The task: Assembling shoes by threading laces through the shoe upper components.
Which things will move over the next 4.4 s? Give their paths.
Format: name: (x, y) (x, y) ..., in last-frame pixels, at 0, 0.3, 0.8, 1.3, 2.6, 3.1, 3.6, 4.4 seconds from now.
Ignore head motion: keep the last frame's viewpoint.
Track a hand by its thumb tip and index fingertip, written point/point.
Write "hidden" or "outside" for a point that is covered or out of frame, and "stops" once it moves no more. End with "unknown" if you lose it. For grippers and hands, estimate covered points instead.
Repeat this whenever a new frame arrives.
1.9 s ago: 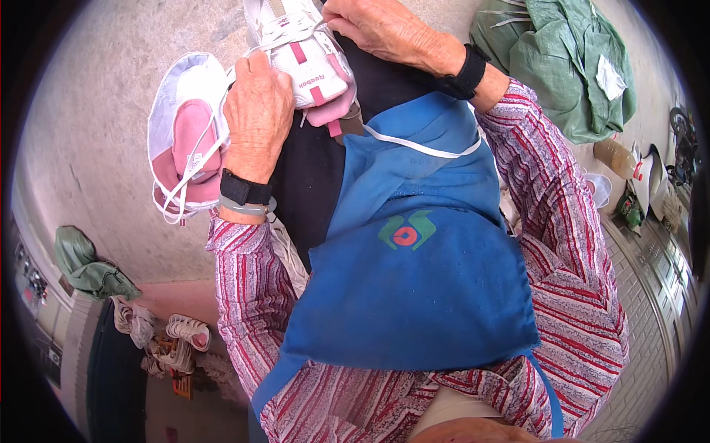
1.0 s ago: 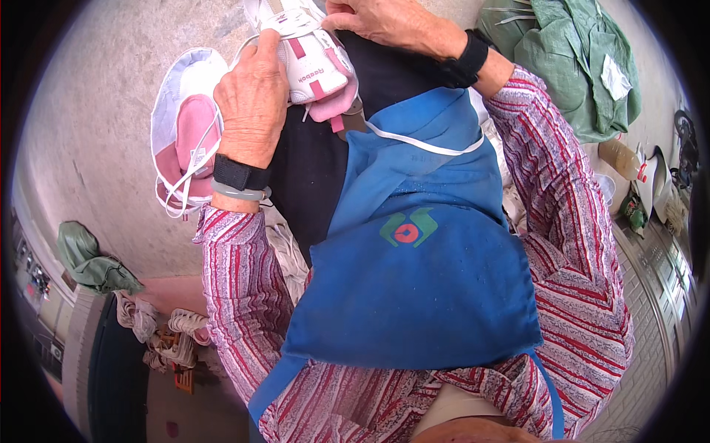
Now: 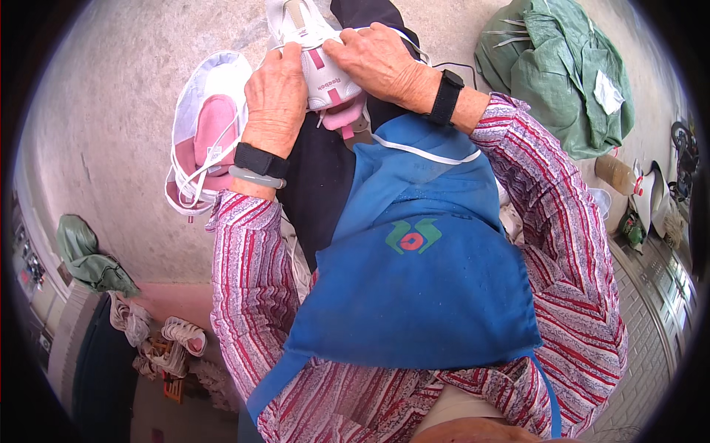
white shoelace: (308, 39) (302, 40) (301, 51) (301, 52) (308, 48) (306, 50) (314, 54) (308, 56)
left hand: (294, 61)/(296, 51) (297, 58)/(296, 53) (348, 131)/(337, 115) (464, 172)/(479, 189) (301, 74)/(318, 87) (374, 113)/(390, 135) (141, 222)/(147, 218) (105, 226)/(100, 206)
right hand: (344, 57)/(338, 46) (323, 46)/(330, 40) (353, 37)/(354, 53) (556, 69)/(514, 74) (296, 183)/(308, 168) (336, 81)/(324, 99) (417, 36)/(419, 50) (431, 9)/(427, 7)

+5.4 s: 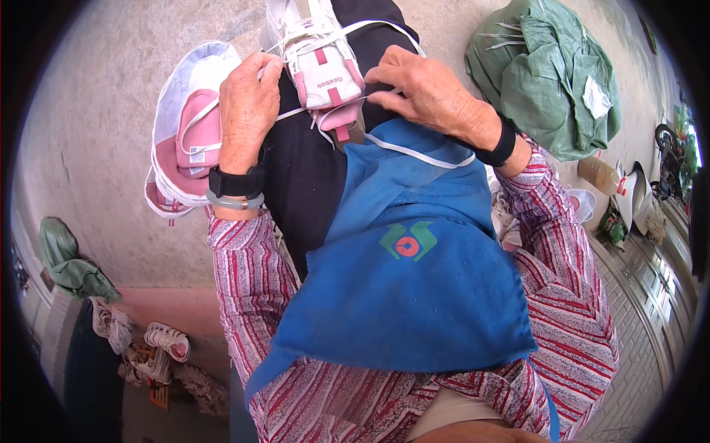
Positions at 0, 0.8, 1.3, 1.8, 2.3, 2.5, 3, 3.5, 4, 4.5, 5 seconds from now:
white and pink shoe upper: (319, 56) (310, 57) (297, 56) (300, 44) (303, 42) (301, 39) (315, 54) (308, 58) (317, 65) (314, 67) (318, 57)
white shoelace: (313, 42) (308, 40) (296, 44) (296, 35) (295, 35) (289, 35) (310, 44) (313, 49) (313, 49) (304, 54) (312, 41)
left hand: (280, 60)/(277, 63) (290, 73)/(277, 61) (273, 76)/(275, 62) (321, 62)/(316, 62) (322, 61)/(319, 51) (321, 56)/(313, 49) (318, 68)/(313, 73) (289, 91)/(345, 94) (286, 195)/(309, 210) (287, 213)/(311, 225) (414, 219)/(403, 235)
right hand: (379, 93)/(378, 82) (386, 76)/(385, 72) (367, 81)/(365, 77) (345, 49)/(342, 45) (342, 55)/(345, 48) (331, 55)/(328, 46) (360, 62)/(350, 46) (313, 389)/(308, 368) (370, 56)/(362, 49) (331, 50)/(336, 55) (338, 96)/(318, 117)

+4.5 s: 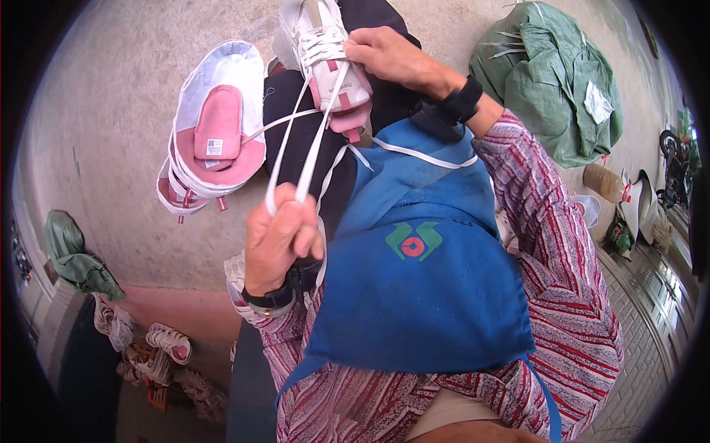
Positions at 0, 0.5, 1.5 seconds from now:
left hand: (301, 200)/(324, 215) (428, 209)/(416, 228) (303, 65)/(321, 83)
right hand: (346, 51)/(350, 57) (354, 91)/(334, 111) (321, 153)/(326, 150)

